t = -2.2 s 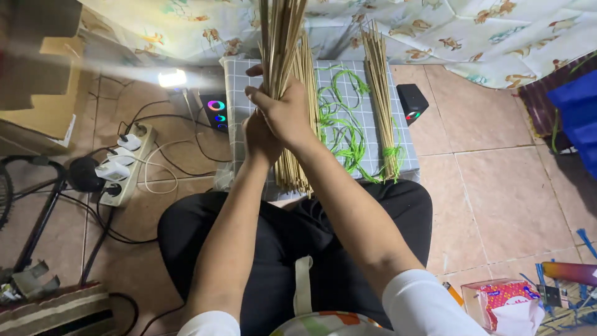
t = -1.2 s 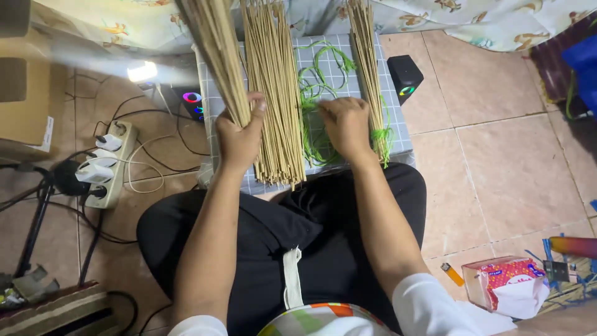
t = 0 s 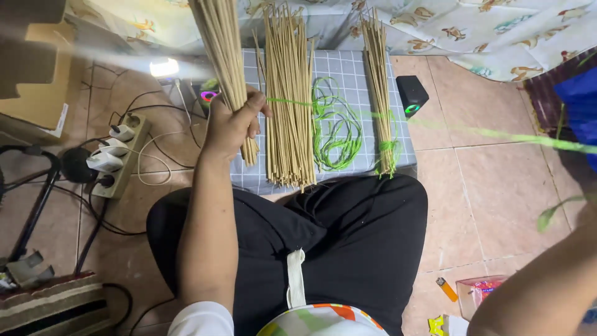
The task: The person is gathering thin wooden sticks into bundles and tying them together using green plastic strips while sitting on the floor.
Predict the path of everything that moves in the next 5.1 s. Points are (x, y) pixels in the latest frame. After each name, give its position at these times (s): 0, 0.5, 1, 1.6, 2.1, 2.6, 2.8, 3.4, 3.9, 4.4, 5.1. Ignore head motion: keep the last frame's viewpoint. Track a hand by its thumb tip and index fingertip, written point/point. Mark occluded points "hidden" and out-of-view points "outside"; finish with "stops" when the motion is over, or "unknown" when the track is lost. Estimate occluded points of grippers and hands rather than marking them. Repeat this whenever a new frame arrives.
bundle of thin wooden sticks: (224, 56) (241, 61) (245, 61) (271, 57) (223, 60) (236, 62) (245, 63) (206, 66) (145, 128) (149, 130) (126, 151)
green plastic strip: (457, 131) (398, 187) (382, 188) (412, 211) (398, 208) (416, 221) (418, 228) (431, 242) (444, 240) (437, 234) (425, 221)
left hand: (260, 96)/(261, 97) (268, 106)/(262, 106) (271, 107)/(267, 109) (306, 116)/(305, 116) (275, 100)/(283, 123) (302, 117)/(301, 141) (305, 118)/(301, 145) (307, 160)/(332, 134) (293, 157)/(293, 160) (299, 151)/(296, 163) (284, 174)/(284, 168)

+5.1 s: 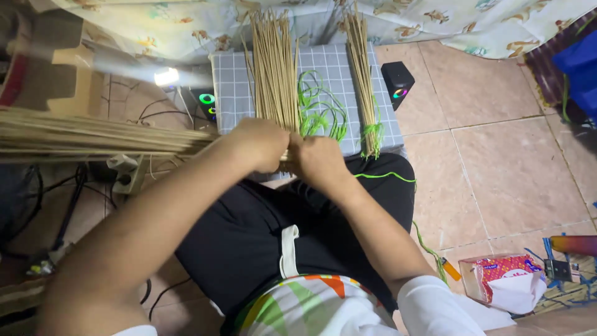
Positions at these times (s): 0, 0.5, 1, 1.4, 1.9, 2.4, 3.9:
bundle of thin wooden sticks: (131, 140) (104, 185) (211, 200) (150, 196) (118, 158) (121, 158) (118, 182)
green plastic strip: (387, 175) (407, 170) (380, 172) (379, 179) (316, 143) (304, 155) (290, 139)
left hand: (272, 159)/(273, 155) (259, 165)/(244, 158) (297, 188)/(291, 163) (278, 153)/(281, 149) (279, 155)/(280, 165) (270, 150)/(274, 162) (264, 135)/(265, 143)
right hand: (288, 165)/(296, 154) (343, 139)/(335, 102) (306, 166)/(306, 130) (308, 169)/(315, 142) (314, 122)/(323, 126) (317, 150)/(324, 157) (290, 185)/(289, 190)

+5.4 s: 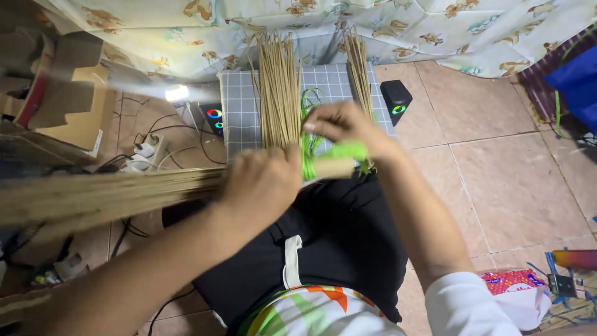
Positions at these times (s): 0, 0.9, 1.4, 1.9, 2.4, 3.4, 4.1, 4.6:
bundle of thin wooden sticks: (135, 193) (261, 210) (289, 198) (282, 203) (282, 211) (282, 208) stops
green plastic strip: (309, 164) (299, 140) (320, 125) (305, 128) (307, 131) (315, 135) (313, 126) (306, 132)
left hand: (287, 166)/(281, 156) (304, 137)/(298, 159) (312, 107)/(323, 136) (301, 116)/(296, 127) (308, 126)/(311, 125) (305, 120)/(303, 138) (311, 130)/(312, 124) (302, 132)/(309, 130)
right hand: (310, 135)/(308, 142) (315, 140)/(317, 163) (329, 127)/(327, 142) (349, 119)/(316, 122) (305, 133)/(302, 129) (304, 140)/(304, 136) (316, 118)/(317, 126) (316, 131)/(325, 113)

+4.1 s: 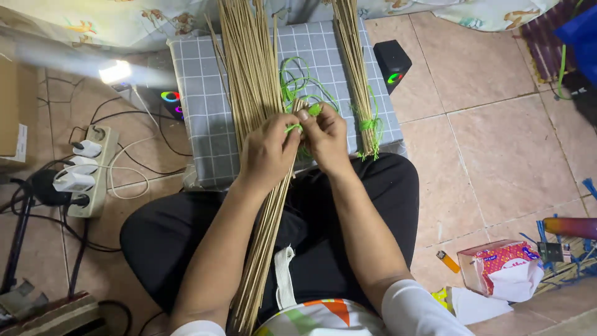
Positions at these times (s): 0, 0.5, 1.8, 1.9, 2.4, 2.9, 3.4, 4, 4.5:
bundle of thin wooden sticks: (266, 229) (265, 229) (272, 223) (273, 222) (315, 186) (417, 58) (363, 59) (359, 71) (359, 71)
green plastic strip: (298, 125) (291, 136) (292, 138) (293, 136) (445, 110) (414, 164) (396, 149) (374, 130) (374, 130)
left hand: (296, 128)/(297, 120) (285, 132)/(294, 129) (276, 121)/(273, 131) (281, 123)/(279, 133) (248, 114)/(242, 93) (243, 114)/(233, 110) (246, 122)/(232, 117) (256, 130)/(240, 113) (259, 133)/(235, 109)
right hand: (301, 111)/(302, 119) (303, 129)/(313, 109) (313, 143)/(312, 150) (318, 145)/(313, 139) (420, 129)/(422, 118) (421, 152)/(437, 126) (359, 108)/(378, 88) (272, 152)/(268, 128) (274, 154)/(270, 129)

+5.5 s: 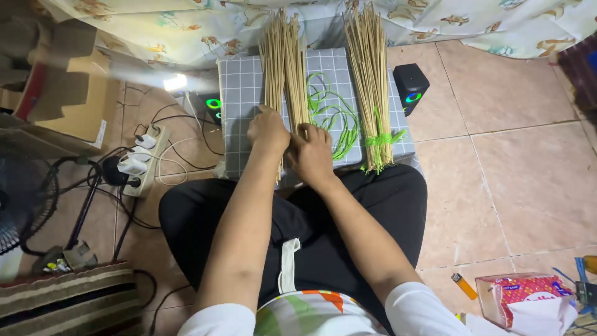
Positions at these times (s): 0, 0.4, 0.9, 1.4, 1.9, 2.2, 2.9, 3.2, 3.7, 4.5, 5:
bundle of thin wooden sticks: (273, 86) (275, 84) (270, 84) (263, 99) (331, 50) (315, 35) (271, 49) (262, 47) (278, 44) (235, 48) (227, 51)
green plastic strip: (332, 117) (332, 117) (332, 117) (332, 117) (332, 117) (332, 117) (325, 114) (328, 53) (315, 92) (434, 63) (415, 163)
left hand: (276, 134)/(262, 107) (276, 133)/(258, 104) (271, 123)/(258, 113) (282, 136)/(276, 137) (299, 119)/(290, 101) (306, 106)/(292, 84) (283, 108)/(278, 103) (282, 97)/(283, 92) (306, 94)/(304, 94) (267, 93)/(265, 94) (265, 95)/(260, 96)
right hand: (290, 153)/(290, 137) (290, 153)/(292, 138) (292, 155)/(291, 137) (292, 150)/(291, 133) (288, 118)/(319, 66) (271, 83)/(265, 58) (339, 93)/(338, 79) (350, 54)/(350, 47) (328, 99)/(325, 93) outside (573, 223)/(579, 217)

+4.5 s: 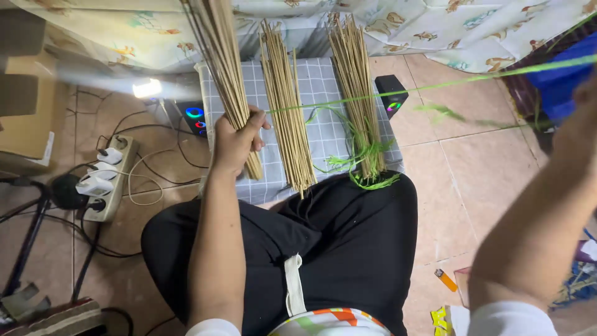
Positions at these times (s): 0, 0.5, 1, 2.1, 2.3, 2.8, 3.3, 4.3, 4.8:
bundle of thin wooden sticks: (224, 65) (215, 69) (249, 71) (200, 70) (205, 74) (156, 105) (130, 187) (114, 135) (109, 170)
green plastic strip: (429, 87) (403, 174) (331, 150) (402, 182) (395, 177) (401, 189) (376, 181) (355, 176) (321, 190)
left hand: (260, 113)/(257, 113) (259, 115)/(252, 115) (261, 114)/(258, 116) (287, 125)/(290, 145) (302, 133)/(269, 122) (314, 156)/(331, 111) (288, 177)/(287, 171) (294, 137)/(294, 142) (268, 149)/(270, 158)
right hand: outside/(584, 75) (526, 214)/(530, 210) (427, 205)/(429, 197) (278, 177)/(285, 169) (291, 169)/(299, 168) (326, 162)/(331, 164) (362, 136)/(373, 100) (385, 177)/(374, 169) (345, 218)/(341, 217)

